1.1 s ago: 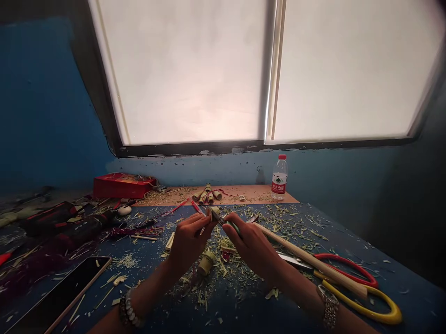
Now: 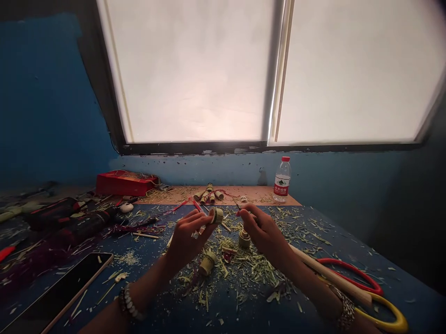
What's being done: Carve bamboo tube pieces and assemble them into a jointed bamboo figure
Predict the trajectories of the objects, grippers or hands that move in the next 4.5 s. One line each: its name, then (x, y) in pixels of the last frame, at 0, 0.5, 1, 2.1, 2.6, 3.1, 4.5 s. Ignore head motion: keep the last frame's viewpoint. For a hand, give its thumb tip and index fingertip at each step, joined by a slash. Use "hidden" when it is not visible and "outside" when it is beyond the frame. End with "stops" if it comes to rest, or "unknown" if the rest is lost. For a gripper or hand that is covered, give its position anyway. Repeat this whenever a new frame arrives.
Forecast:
green utility knife: (249, 216) (252, 220) (236, 223) (241, 223) (233, 233) (220, 258) (239, 226)
short carved bamboo ring: (217, 215) (202, 205) (197, 223) (200, 235) (203, 233) (204, 220) (213, 229)
short bamboo tube: (206, 265) (206, 265) (206, 265) (206, 265) (206, 265) (207, 268) (226, 228)
left hand: (217, 224)/(218, 228) (206, 213)/(199, 212) (201, 233)/(200, 222) (203, 248)/(204, 236) (206, 245)/(207, 231) (207, 231)/(208, 215) (216, 238)/(219, 221)
right hand: (240, 213)/(238, 221) (241, 222)/(244, 220) (227, 226)/(230, 221) (231, 226)/(234, 223) (221, 238)/(225, 235) (210, 274)/(209, 264) (221, 232)/(224, 223)

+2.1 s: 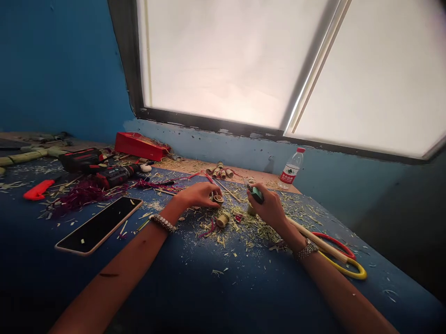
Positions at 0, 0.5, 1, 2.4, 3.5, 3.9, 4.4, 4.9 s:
green utility knife: (256, 193) (249, 198) (237, 214) (258, 193) (258, 194) (262, 195) (266, 194) (268, 192)
short carved bamboo ring: (217, 198) (219, 196) (223, 186) (234, 192) (236, 192) (238, 188) (236, 185) (240, 191)
short bamboo tube: (222, 220) (222, 220) (223, 221) (243, 194) (245, 191) (246, 190) (247, 189) (254, 186)
left hand: (220, 207)/(220, 199) (221, 205)/(223, 196) (225, 195)/(227, 182) (237, 199)/(240, 187) (237, 198)/(242, 188) (238, 193)/(242, 182) (239, 194)/(238, 181) (243, 201)/(243, 190)
right hand: (248, 193)/(249, 192) (239, 201)/(240, 200) (228, 223)/(226, 217) (242, 194)/(242, 190) (243, 193)/(245, 195) (249, 186)/(250, 200) (252, 189)/(248, 182) (257, 189)/(251, 178)

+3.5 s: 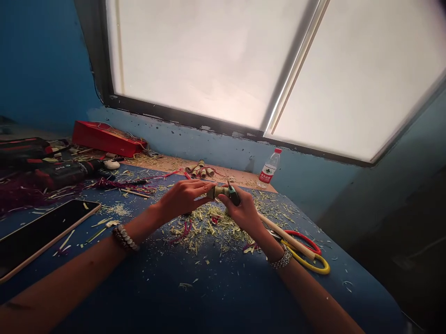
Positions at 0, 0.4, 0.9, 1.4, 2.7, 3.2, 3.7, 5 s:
green utility knife: (233, 195) (238, 197) (242, 195) (243, 194) (239, 196) (239, 194) (234, 198) (241, 195)
short carved bamboo ring: (212, 193) (214, 189) (211, 185) (215, 192) (209, 179) (209, 189) (208, 197) (209, 193)
short bamboo tube: (221, 192) (222, 190) (223, 190) (230, 187) (221, 189) (222, 189) (220, 197) (223, 191)
left hand: (212, 199)/(218, 189) (213, 194)/(218, 183) (214, 195)/(214, 181) (218, 203)/(218, 190) (214, 192)/(213, 179) (215, 200)/(218, 187) (214, 205)/(219, 191) (218, 202)/(214, 192)
right hand: (218, 194)/(221, 196) (224, 187)/(226, 201) (226, 190)/(224, 183) (232, 190)/(227, 178) (225, 189)/(224, 186) (222, 193)/(223, 186) (218, 202)/(223, 198) (221, 193)/(236, 194)

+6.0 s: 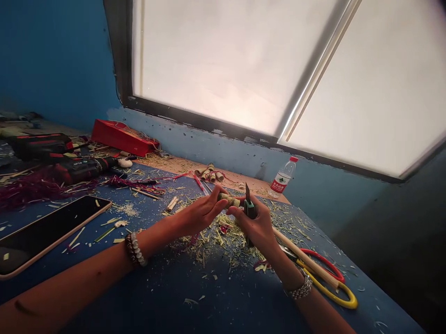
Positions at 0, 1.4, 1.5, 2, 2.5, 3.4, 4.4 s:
green utility knife: (249, 211) (241, 174) (225, 185) (218, 185) (220, 187) (242, 176) (236, 204)
short carved bamboo ring: (223, 199) (208, 217) stops
short bamboo tube: (233, 203) (208, 211) stops
left hand: (223, 204)/(228, 207) (194, 175)/(200, 181) (189, 173)/(195, 176) (189, 173)/(193, 176) (188, 172)/(192, 175) (192, 173)/(195, 176) (198, 180)/(190, 150)
right hand: (230, 208)/(235, 206) (239, 149)/(242, 172) (224, 158)/(229, 176) (218, 156)/(224, 176) (219, 160)/(224, 178) (240, 148)/(244, 169) (223, 199)/(228, 201)

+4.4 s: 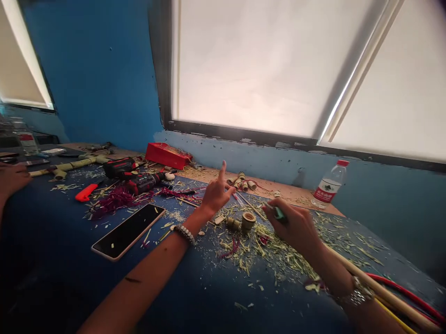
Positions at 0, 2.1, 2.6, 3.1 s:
green utility knife: (279, 214) (286, 273) (285, 264) (317, 203)
short carved bamboo ring: (247, 225) (247, 225) (240, 202) hidden
short bamboo tube: (248, 219) (248, 219) (242, 196) hidden
right hand: (264, 209)/(269, 210) (279, 167)/(260, 165) (298, 271)/(278, 250) (325, 215)/(317, 205)

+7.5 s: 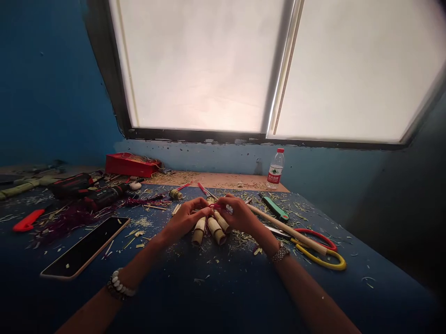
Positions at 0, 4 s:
jointed bamboo figure with red string: (210, 224) (205, 217)
right hand: (219, 210)/(215, 209) (244, 228)/(240, 227)

